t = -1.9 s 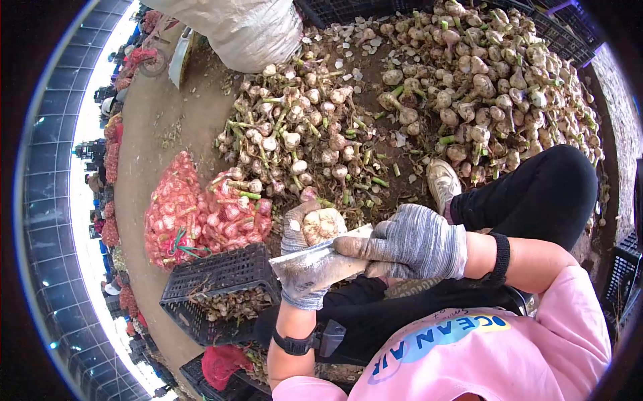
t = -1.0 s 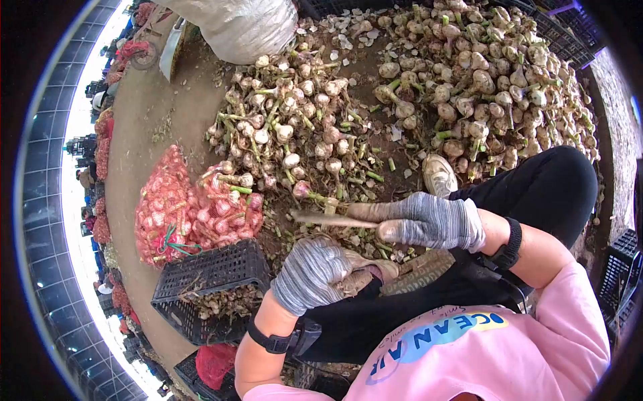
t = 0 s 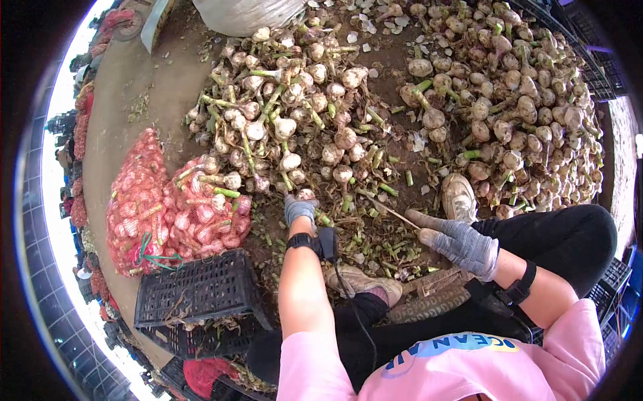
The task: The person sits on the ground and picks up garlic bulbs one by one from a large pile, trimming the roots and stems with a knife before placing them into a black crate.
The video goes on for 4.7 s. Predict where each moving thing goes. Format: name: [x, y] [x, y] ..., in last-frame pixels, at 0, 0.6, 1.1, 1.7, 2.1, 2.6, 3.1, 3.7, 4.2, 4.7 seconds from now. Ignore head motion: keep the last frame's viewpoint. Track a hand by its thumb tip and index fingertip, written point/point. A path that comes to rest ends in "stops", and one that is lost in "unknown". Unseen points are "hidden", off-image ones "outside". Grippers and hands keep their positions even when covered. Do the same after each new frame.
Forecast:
broad-bladed knife: [387, 209] [384, 353] [384, 388] [385, 323] [418, 264] [417, 235] [399, 222] [397, 222] [377, 377] [389, 358]
purple garlic bulb with green stem: [304, 195] [356, 310] [390, 353] [370, 302] [368, 315] [326, 325] [579, 94] [457, 100] stops
large white garlic bulb: [290, 161] [290, 161] [290, 161] [290, 161] [290, 161] [290, 161] [299, 179] [312, 205] [384, 351] [406, 339]
left hand: [297, 190]/[306, 193] [359, 311]/[339, 273] [415, 367]/[376, 320] [414, 318]/[364, 298] [382, 331]/[357, 320] [337, 312]/[323, 309] [327, 153]/[323, 131] [302, 190]/[308, 186] [403, 347]/[354, 287] [425, 312]/[405, 301]
right hand: [422, 235]/[414, 217] [437, 348]/[415, 335] [440, 367]/[410, 368] [427, 319]/[405, 299] [461, 298]/[444, 250] [445, 256]/[435, 231] [421, 241]/[416, 231] [429, 252]/[420, 220] [431, 365]/[405, 355] [440, 337]/[420, 336]

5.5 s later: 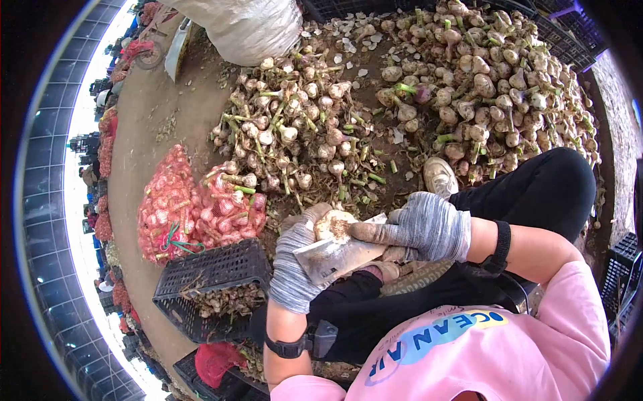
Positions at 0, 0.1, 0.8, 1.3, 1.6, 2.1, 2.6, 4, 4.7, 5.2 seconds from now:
broad-bladed knife: [338, 256] [333, 253] [364, 178] [337, 221] [387, 185] [380, 200] [362, 186] [336, 252] [339, 204] [370, 205]
large white garlic bulb: [336, 227] [330, 223] [296, 243] [325, 260] [322, 257] [541, 76] [532, 65] stops
dirty beige garlic bulb: [303, 180] [303, 180] [303, 180] [303, 180] [303, 180] [303, 180] [308, 177] [333, 224] [322, 253] [291, 221]
left hand: [355, 244]/[339, 213] [355, 246]/[344, 214] [330, 236]/[280, 224] [362, 271]/[346, 254] [352, 262]/[323, 259] [372, 154]/[356, 125] [309, 170]/[308, 171] [362, 243]/[345, 215] [350, 266]/[329, 237] [303, 208]/[303, 210]
right hand: [388, 259]/[351, 226] [386, 260]/[349, 223] [403, 204]/[387, 158] [387, 237]/[361, 203] [403, 197]/[402, 183] [386, 208]/[387, 204] [377, 194]/[381, 190] [381, 254]/[347, 223] [383, 225]/[364, 194] [391, 214]/[392, 210]

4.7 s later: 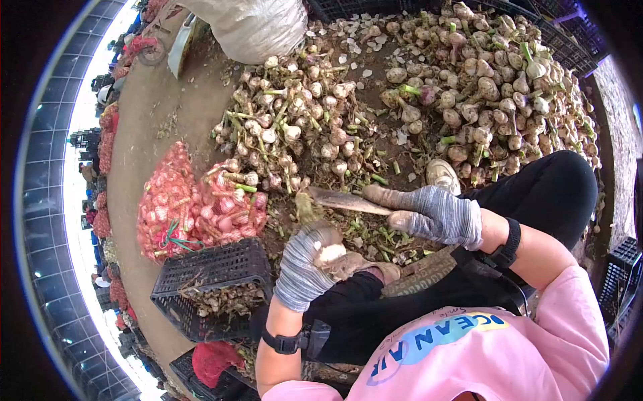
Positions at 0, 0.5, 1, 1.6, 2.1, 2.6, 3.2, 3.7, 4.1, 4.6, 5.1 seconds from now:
broad-bladed knife: [347, 202] [375, 204] [368, 197] [364, 200] [379, 174] [413, 141] [403, 137] [402, 140] [400, 141] [392, 146] [390, 151]
dirty beige garlic bulb: [328, 252] [295, 218] hidden hidden hidden hidden hidden hidden hidden hidden hidden
small garlic bulb: [305, 182] [305, 182] [305, 183] [176, 286] hidden hidden hidden hidden hidden hidden hidden
small garlic bulb: hidden hidden hidden hidden hidden hidden hidden hidden [294, 163] [251, 187] [188, 258]
pinkish garlic bulb with long stem: hidden hidden hidden hidden hidden [346, 117] [346, 134] stops
left hand: [356, 265]/[335, 235] [308, 206]/[308, 208] [305, 179]/[303, 188] [191, 281]/[192, 287] [285, 162]/[271, 150] [358, 163]/[348, 140] [393, 147]/[385, 123] [324, 145]/[315, 134] [308, 165]/[303, 161] [257, 187]/[253, 182] [206, 266]/[193, 254]
right hand: [391, 223]/[372, 192] [396, 214]/[397, 211] [386, 204]/[388, 201] [380, 208]/[380, 199] [392, 187]/[392, 181] [419, 157]/[420, 157] [411, 154]/[413, 150] [410, 153]/[410, 158] [408, 157]/[408, 156] [401, 165]/[400, 160] [400, 167]/[397, 163]

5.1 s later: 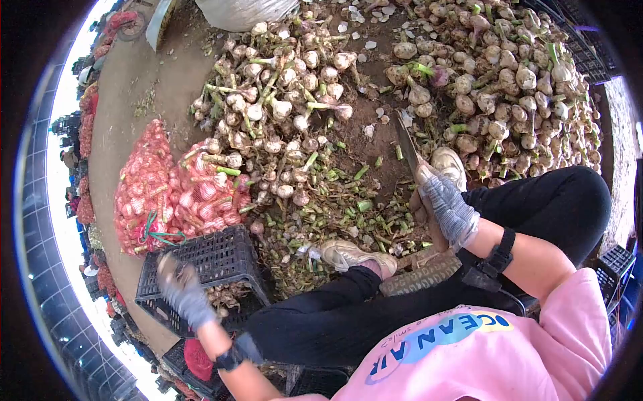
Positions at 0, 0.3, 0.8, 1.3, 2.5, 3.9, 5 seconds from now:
broad-bladed knife: [407, 143] [404, 140] [371, 176] [347, 319] [370, 227] [361, 186] [390, 175]
muddy garlic bulb: [284, 190] [284, 191] [303, 203] [337, 265] [339, 291] hidden hidden
round brownish garlic bulb: [300, 198] [300, 198] [300, 198] [300, 198] [300, 198] [306, 186] [329, 261]
left hand: [189, 271]/[173, 259] [289, 182]/[294, 197] [321, 216]/[300, 184] [352, 276]/[341, 241] [377, 300]/[359, 283] [294, 178]/[301, 177] [372, 280]/[343, 254]
right hand: [421, 166]/[412, 157] [418, 165]/[414, 157] [403, 203]/[394, 178] [409, 320]/[370, 286] [420, 250]/[395, 217] [397, 213]/[386, 182] [428, 205]/[415, 170]

